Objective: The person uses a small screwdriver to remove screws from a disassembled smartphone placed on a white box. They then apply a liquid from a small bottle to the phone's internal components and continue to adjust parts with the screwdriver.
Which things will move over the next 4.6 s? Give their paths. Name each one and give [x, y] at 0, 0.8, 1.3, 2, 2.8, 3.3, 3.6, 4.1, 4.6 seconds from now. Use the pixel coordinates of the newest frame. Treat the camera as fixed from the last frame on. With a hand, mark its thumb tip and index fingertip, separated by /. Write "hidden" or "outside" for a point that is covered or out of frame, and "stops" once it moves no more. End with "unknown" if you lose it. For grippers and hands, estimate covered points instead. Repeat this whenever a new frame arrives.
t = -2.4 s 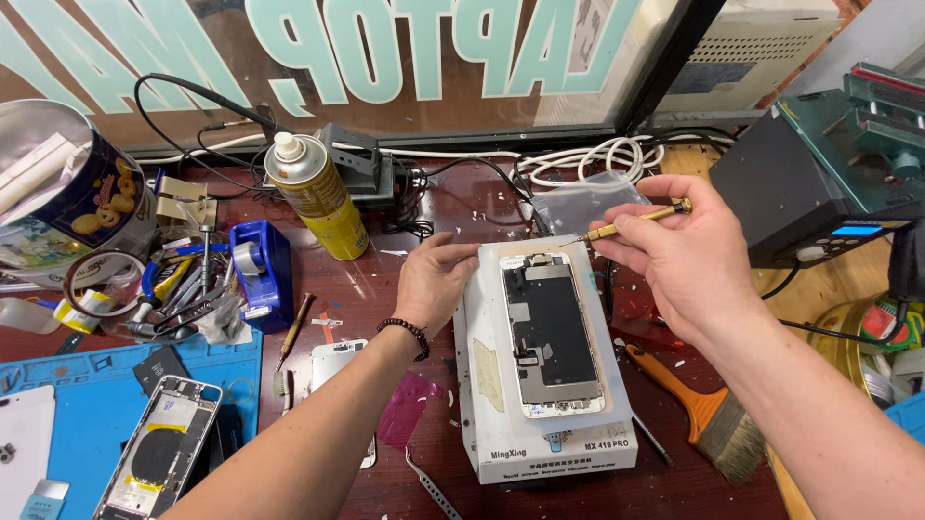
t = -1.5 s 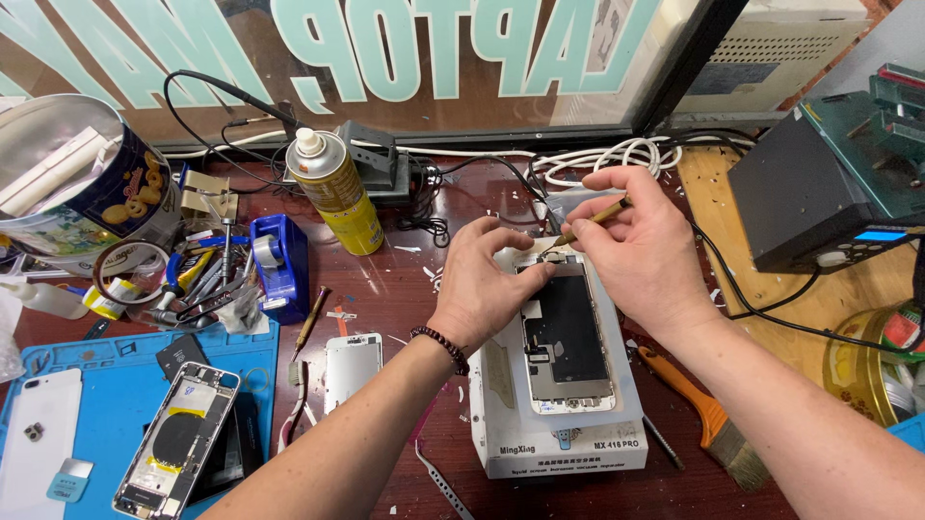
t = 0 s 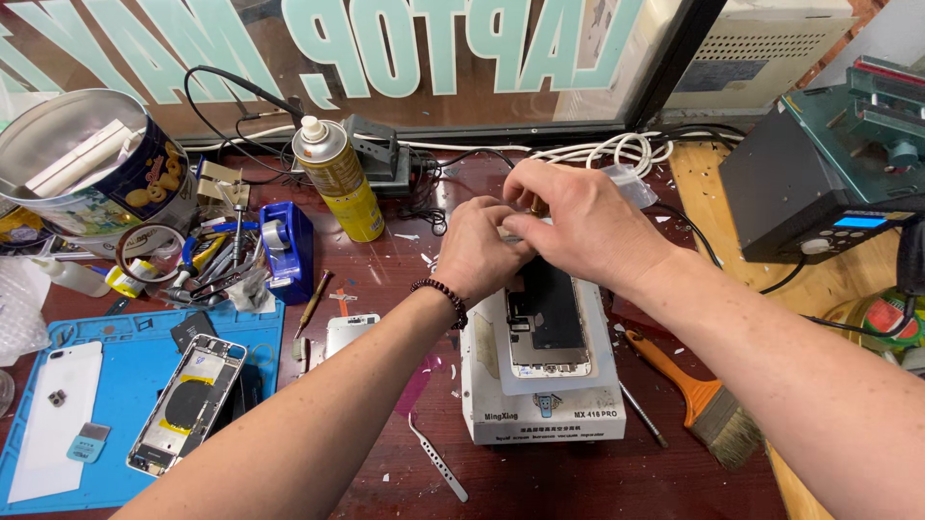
small gold screwdriver: [538, 205] [542, 210] [540, 210] [548, 192] [599, 182] [621, 185] [618, 186] [588, 205] [577, 206]
left hand: [536, 241]/[525, 223] [534, 264]/[516, 231] [535, 265]/[517, 233] [501, 233]/[493, 231] [478, 249]/[479, 242] [471, 247]/[480, 236] [453, 243]/[457, 220] [525, 244]/[512, 221] [534, 241]/[528, 232]
right hand: [515, 219]/[520, 198] [533, 204]/[528, 190] [538, 203]/[530, 192] [534, 194]/[539, 163] [588, 178]/[598, 150] [613, 179]/[622, 151] [608, 179]/[619, 147] [589, 198]/[590, 169] [573, 200]/[573, 171]

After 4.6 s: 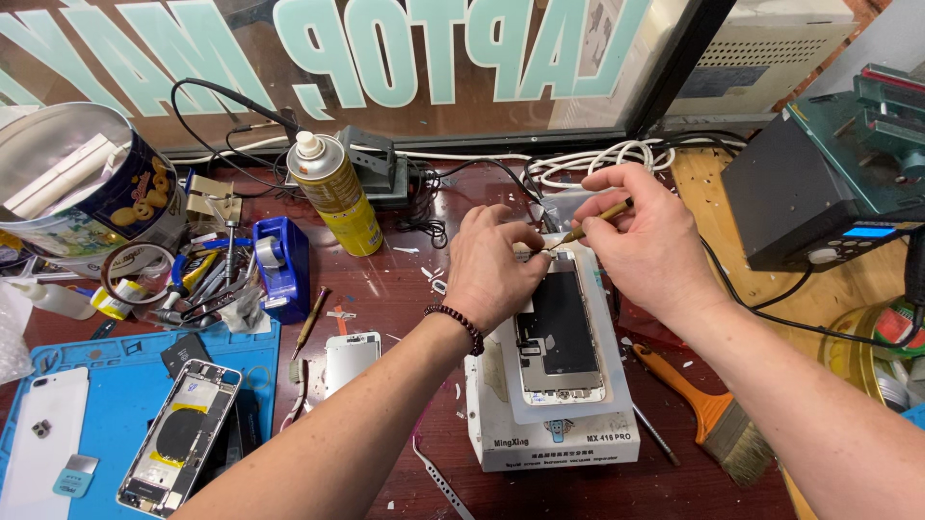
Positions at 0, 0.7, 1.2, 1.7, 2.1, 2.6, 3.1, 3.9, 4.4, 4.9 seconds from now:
small gold screwdriver: [593, 224] [572, 221] [572, 222] [588, 211] [590, 211] [598, 219] [604, 214] [614, 214] [615, 216] [599, 232]
left hand: [545, 257]/[538, 248] [544, 267]/[531, 244] [544, 268]/[530, 246] [546, 264]/[533, 247] [538, 250]/[533, 248] [473, 271]/[468, 271] [483, 275]/[479, 274] [486, 275]/[481, 274] [476, 277]/[471, 267] [528, 271]/[522, 241]
right hand: [588, 218]/[587, 187] [560, 214]/[588, 203] [562, 218]/[561, 199] [577, 202]/[580, 192] [576, 201]/[578, 183] [588, 204]/[592, 192] [593, 200]/[599, 185] [607, 199]/[609, 184] [611, 202]/[612, 182] [591, 225]/[588, 202]

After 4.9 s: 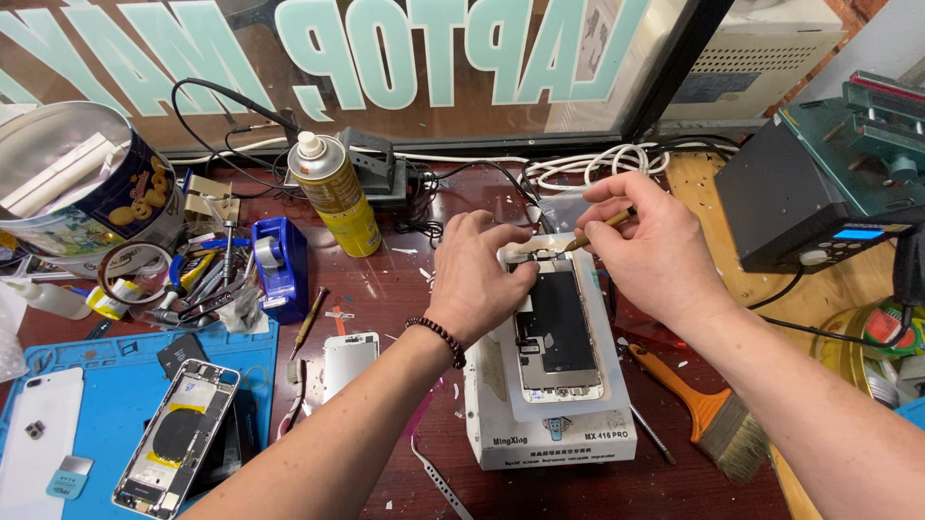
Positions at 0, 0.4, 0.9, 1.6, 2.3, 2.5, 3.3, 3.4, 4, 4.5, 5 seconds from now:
small gold screwdriver: [600, 230] [596, 232] [571, 236] [573, 237] [604, 223] [607, 235] [611, 235] [615, 233] [595, 234] [602, 232] [626, 233]
left hand: [530, 269]/[524, 239] [535, 278]/[527, 245] [535, 278]/[525, 247] [537, 280]/[523, 246] [538, 278]/[527, 252] [537, 277]/[528, 257] [536, 288]/[528, 265] [538, 285]/[527, 263] [534, 269]/[523, 264] [499, 256]/[492, 260] [482, 284]/[479, 285]
right hand: [592, 222]/[590, 200] [590, 227]/[586, 203] [566, 223]/[575, 208] [571, 220]/[564, 209] [601, 210]/[595, 195] [603, 226]/[598, 211] [607, 224]/[604, 209] [612, 220]/[609, 205] [593, 220]/[594, 203] [604, 219]/[602, 203] [626, 221]/[624, 206]

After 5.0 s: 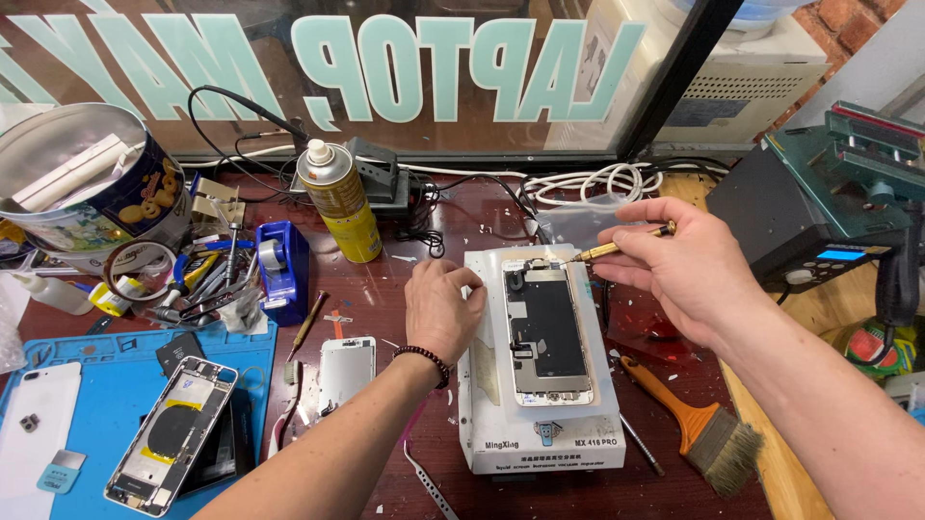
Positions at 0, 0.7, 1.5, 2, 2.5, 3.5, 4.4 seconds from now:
small gold screwdriver: [619, 244] [619, 242] [565, 239] [563, 239] [536, 235] [548, 236] [583, 211]
left hand: [480, 290]/[478, 292] [482, 295]/[479, 289] [479, 272]/[474, 276] [503, 262]/[507, 252] [509, 256]/[515, 252] [514, 263]/[517, 257] [476, 239]/[471, 236]
right hand: [619, 232]/[617, 218] [625, 226]/[622, 213] [564, 228]/[559, 208] [562, 229]/[558, 210] [535, 225]/[522, 211] [544, 224]/[538, 216] [578, 204]/[576, 186]

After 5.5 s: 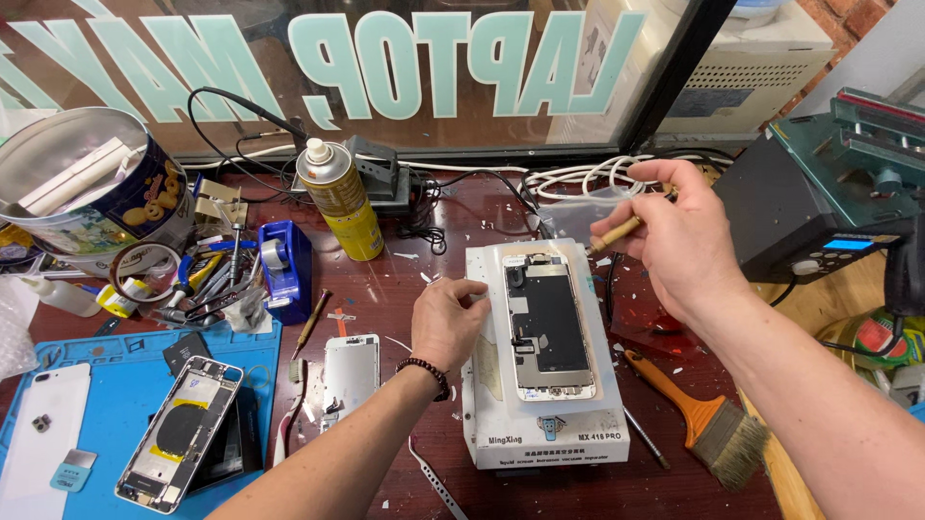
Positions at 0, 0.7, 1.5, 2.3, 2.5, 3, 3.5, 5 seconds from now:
small gold screwdriver: [624, 228] [636, 241] [646, 253] [611, 255] [626, 244] [610, 228] [670, 201] hidden
tiny metal phone bracket: [519, 263] [526, 261] hidden hidden hidden [555, 233] [549, 198] hidden
left hand: [486, 300]/[482, 292] [526, 265]/[523, 238] [533, 262]/[534, 256] [543, 262]/[539, 256] [546, 266]/[541, 258] [554, 240]/[548, 230] [537, 195]/[557, 182] [501, 266]/[500, 261]
right hand: [638, 200]/[631, 175] [548, 267]/[551, 250] [609, 257]/[611, 250] [578, 266]/[583, 265] [591, 248]/[593, 245] [568, 237]/[561, 225] [613, 210]/[598, 192] [574, 288]/[571, 270]

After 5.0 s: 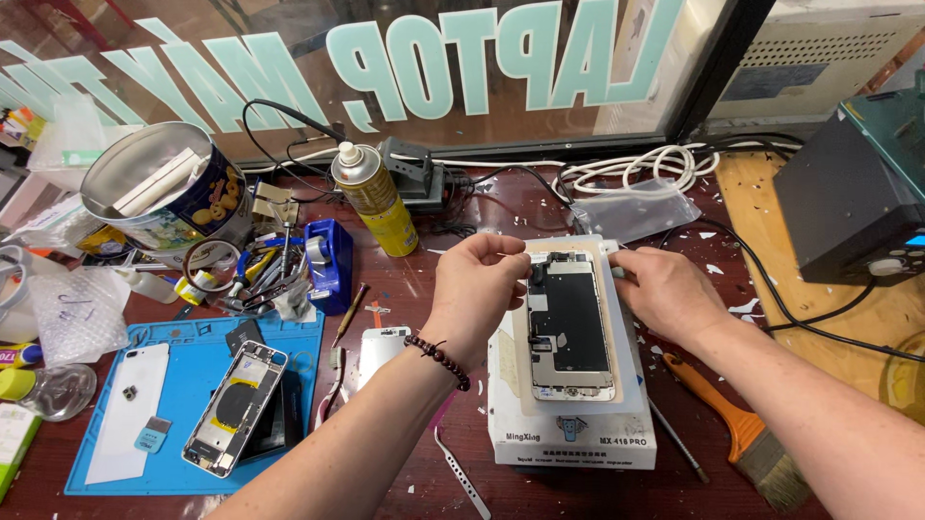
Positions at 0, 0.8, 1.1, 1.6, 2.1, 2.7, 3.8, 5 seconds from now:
small gold screwdriver: hidden [721, 350] [713, 365] [701, 388] [690, 411] [690, 411] hidden hidden
silver pen-shaped tool: [676, 439] [676, 439] [676, 439] [687, 466] [727, 392] [673, 297] [16, 267] [516, 229]
small translucent dropper bottle: [149, 285] [149, 285] [149, 285] [149, 285] [149, 285] [149, 285] [149, 285] [373, 268]
left hand: [525, 258]/[525, 253] [557, 262]/[560, 256] [548, 264]/[547, 257] [519, 255]/[525, 247] [519, 261]/[519, 255] [504, 215]/[515, 232] [125, 264]/[169, 272] [379, 286]/[367, 251]
right hand: [612, 282]/[609, 263] [689, 308]/[679, 308] [662, 392]/[667, 371] [640, 410]/[653, 403] [709, 364]/[718, 369] [605, 230]/[557, 222] [226, 232]/[229, 245] [554, 217]/[544, 225]

